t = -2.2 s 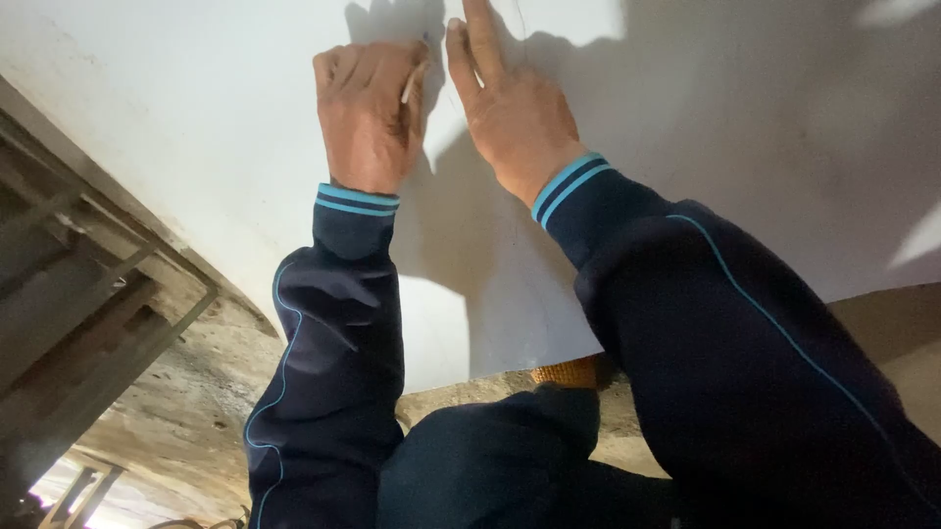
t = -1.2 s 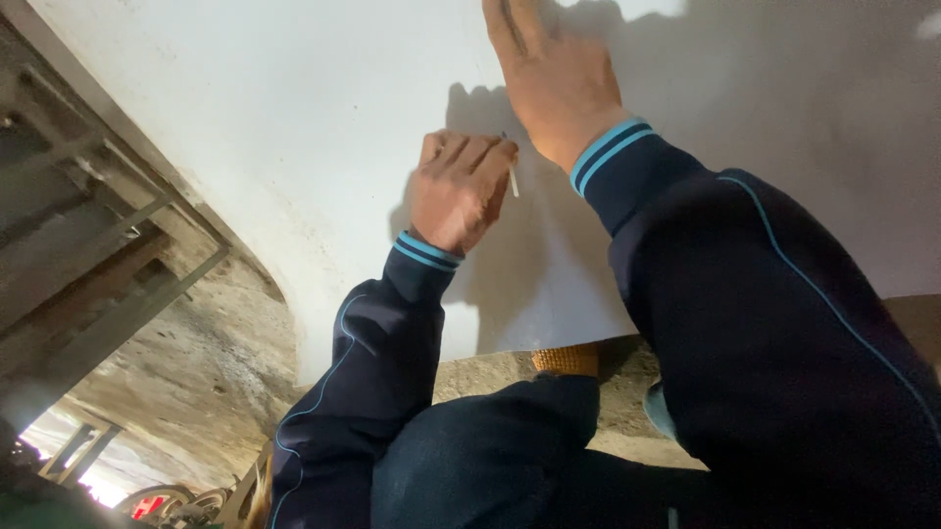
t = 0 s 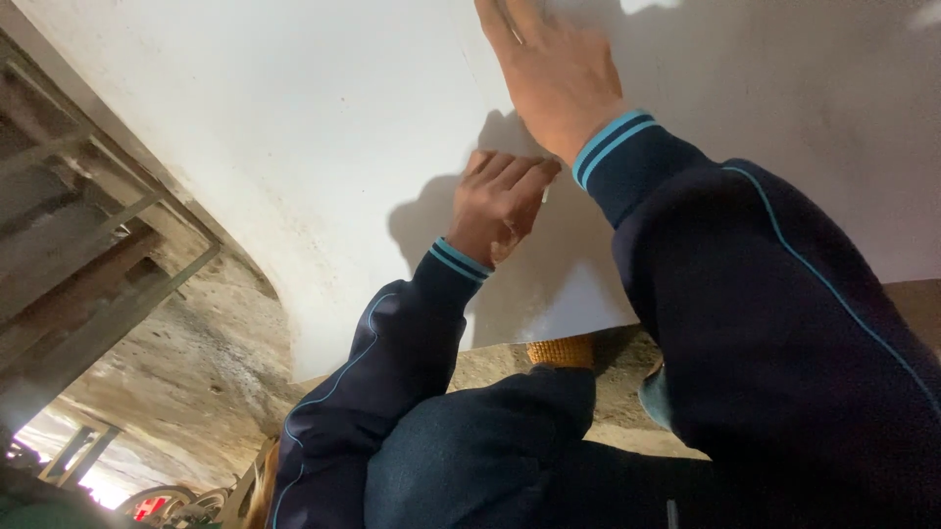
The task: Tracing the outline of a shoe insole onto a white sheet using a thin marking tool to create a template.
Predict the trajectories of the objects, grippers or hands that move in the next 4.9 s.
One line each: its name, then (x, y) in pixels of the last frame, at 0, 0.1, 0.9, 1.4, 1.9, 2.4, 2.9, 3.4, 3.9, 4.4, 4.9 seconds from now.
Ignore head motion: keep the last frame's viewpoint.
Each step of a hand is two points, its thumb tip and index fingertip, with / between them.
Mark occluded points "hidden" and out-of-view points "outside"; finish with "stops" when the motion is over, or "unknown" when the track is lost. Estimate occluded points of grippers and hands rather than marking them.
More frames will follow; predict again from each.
thin white pen refill: (547, 185) (543, 185) (536, 193) (503, 182) (485, 164) (484, 170) (451, 121) (411, 35) outside hidden hidden
left hand: (553, 172)/(557, 169) (550, 162)/(555, 167) (537, 171)/(550, 168) (513, 171)/(513, 175) (499, 158)/(500, 158) (495, 163)/(493, 163) (463, 122)/(464, 125) (433, 43)/(431, 42) outside outside outside
right hand: (535, 67)/outside (547, 55)/outside (532, 90)/outside (537, 87)/outside (548, 71)/outside (542, 87)/outside (555, 62)/outside (541, 60)/outside (551, 72)/outside (553, 92)/outside (540, 94)/outside

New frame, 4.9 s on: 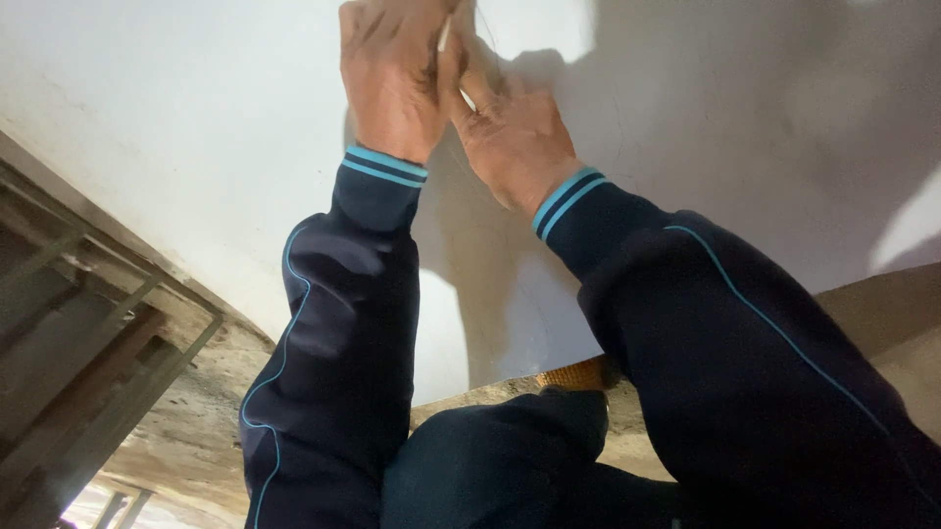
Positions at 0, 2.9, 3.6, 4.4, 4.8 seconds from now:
thin white pen refill: hidden (307, 437) (349, 329) (397, 206) (397, 196)
white shoe insole template: (473, 97) hidden (379, 141) (385, 108) (389, 113)
left hand: (451, 23)/(458, 11) (320, 440)/(337, 425) (313, 337)/(311, 326) (423, 202)/(429, 204) (426, 204)/(423, 202)
right hand: (506, 139)/(444, 46) (386, 23)/(392, 51) (454, 230)/(456, 224) (498, 234)/(480, 208) (495, 230)/(485, 193)

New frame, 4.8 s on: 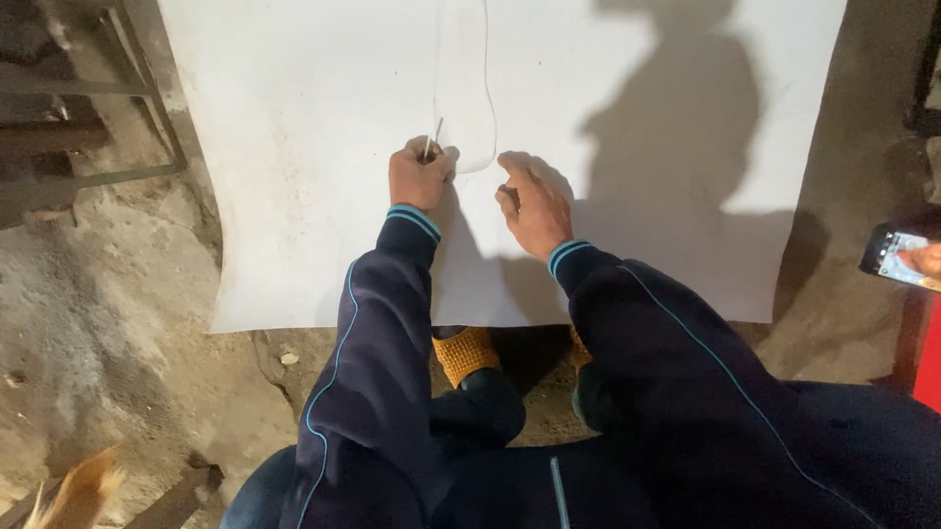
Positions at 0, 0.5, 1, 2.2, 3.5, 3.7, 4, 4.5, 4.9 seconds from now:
thin white pen refill: (428, 145) (437, 137) (430, 146) (444, 158) (456, 162) stops
left hand: (447, 163)/(445, 160) (450, 152)/(435, 132) (452, 154)/(442, 159) (454, 173)/(441, 157) (457, 167)/(447, 137) stops
right hand: (502, 195)/(504, 166) (499, 194)/(499, 169) (499, 196)/(500, 169) (495, 200)/(487, 169) stops

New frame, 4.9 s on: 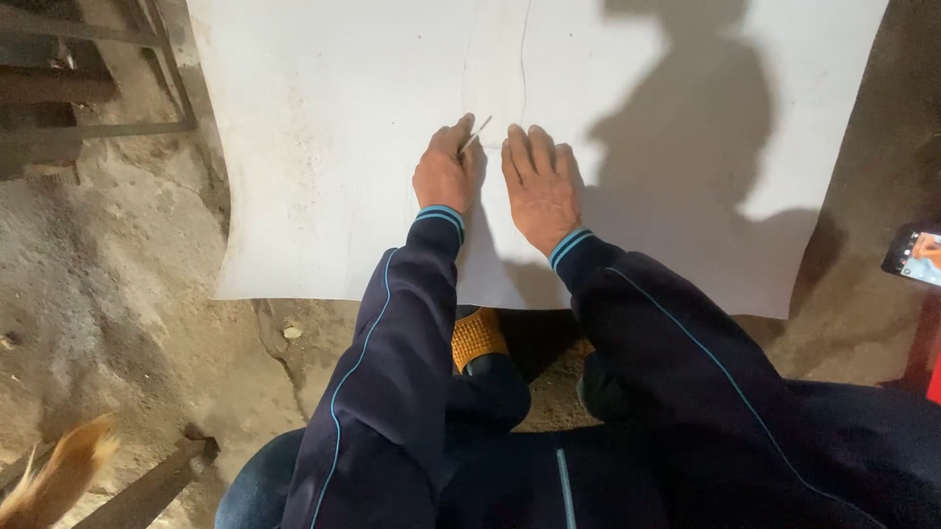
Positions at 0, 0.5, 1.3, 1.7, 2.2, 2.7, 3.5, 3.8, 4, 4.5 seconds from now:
thin white pen refill: (472, 138) (475, 118) (483, 71) (489, 84) (497, 99) (500, 97) (501, 65) (499, 48) (496, 36) (498, 14)
left hand: (467, 147)/(468, 117) (450, 97)/(454, 102) (494, 75)/(503, 69) (499, 92)/(506, 90) (504, 108)/(504, 108) (506, 106)/(504, 112) (507, 71)/(510, 70) (505, 54)/(507, 53) (503, 42)/(504, 41) (505, 21)/(506, 19)
right hand: (515, 183)/(503, 146) (507, 181)/(497, 142) (500, 196)/(494, 138) (497, 187)/(493, 134) (489, 188)/(490, 135) (484, 190)/(489, 133) (481, 163)/(492, 127) (507, 114)/(499, 114) (512, 101)/(500, 111) (495, 117)/(491, 70)

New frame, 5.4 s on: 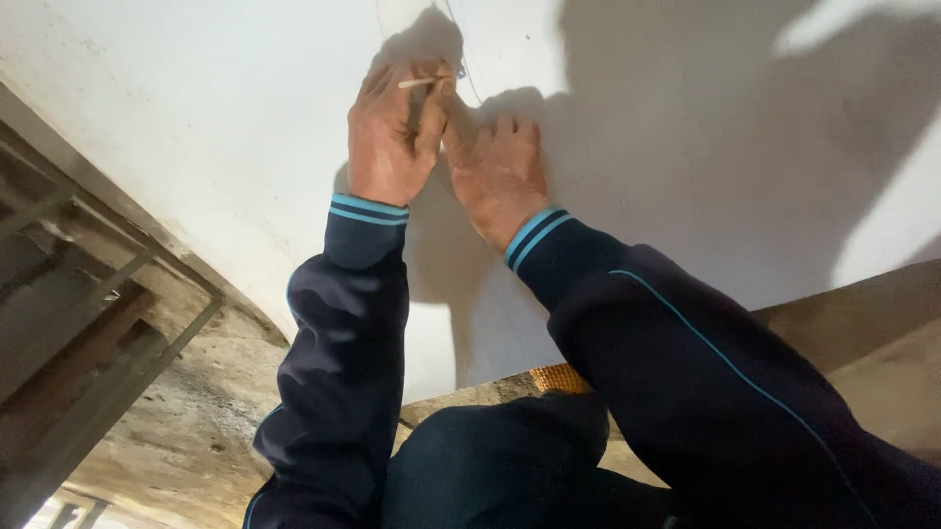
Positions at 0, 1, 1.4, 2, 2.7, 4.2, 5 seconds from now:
thin white pen refill: (429, 81) (412, 18) (402, 2) (327, 20) (326, 44) outside (354, 46)
left hand: (439, 83)/(447, 79) (426, 24)/(429, 19) (413, 13)/(415, 10) (359, 18)/(373, 20) (347, 40)/(359, 52) outside/(377, 8) (352, 45)/(369, 35)
right hand: (489, 204)/(453, 133) (461, 173)/(436, 86) (472, 184)/(436, 85) (492, 191)/(438, 83) (478, 133)/(441, 90) (481, 128)/(439, 97) (488, 132)/(439, 93)

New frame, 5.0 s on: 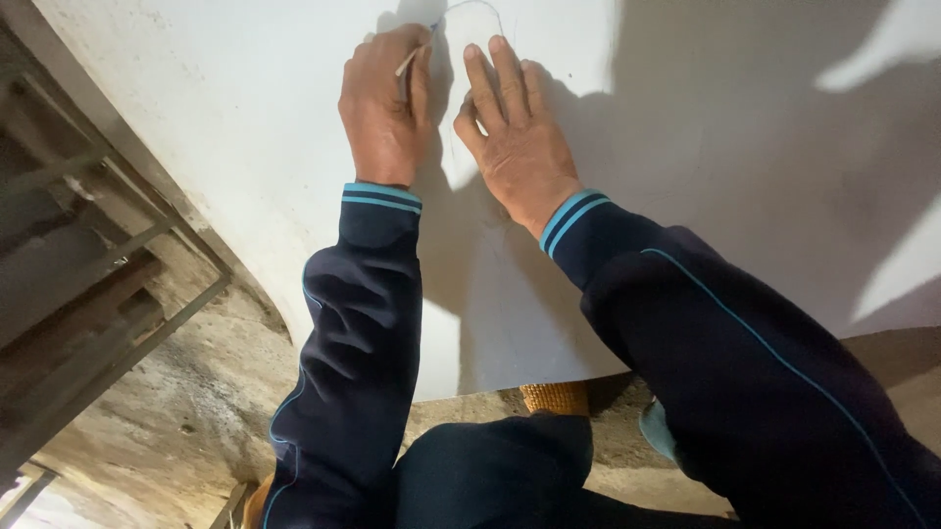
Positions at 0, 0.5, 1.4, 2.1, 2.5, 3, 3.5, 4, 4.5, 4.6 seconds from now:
thin white pen refill: (415, 51) (430, 95) (457, 186) (485, 231) (510, 245) (525, 250) (505, 242) (453, 215) (420, 147) (417, 124)
left hand: (414, 51)/(429, 43) (429, 88)/(437, 74) (434, 180)/(458, 177) (458, 223)/(475, 227) (483, 233)/(498, 236) (507, 234)/(523, 234) (499, 244)/(508, 233) (457, 222)/(463, 221) (435, 161)/(435, 163) (433, 141)/(432, 142)
right hand: (517, 149)/(477, 106) (517, 154)/(475, 104) (509, 162)/(469, 94) (502, 197)/(468, 92) (513, 184)/(467, 95) (509, 173)/(468, 96) (505, 176)/(466, 95) (506, 203)/(469, 94) (501, 201)/(471, 94) (508, 185)/(471, 94)

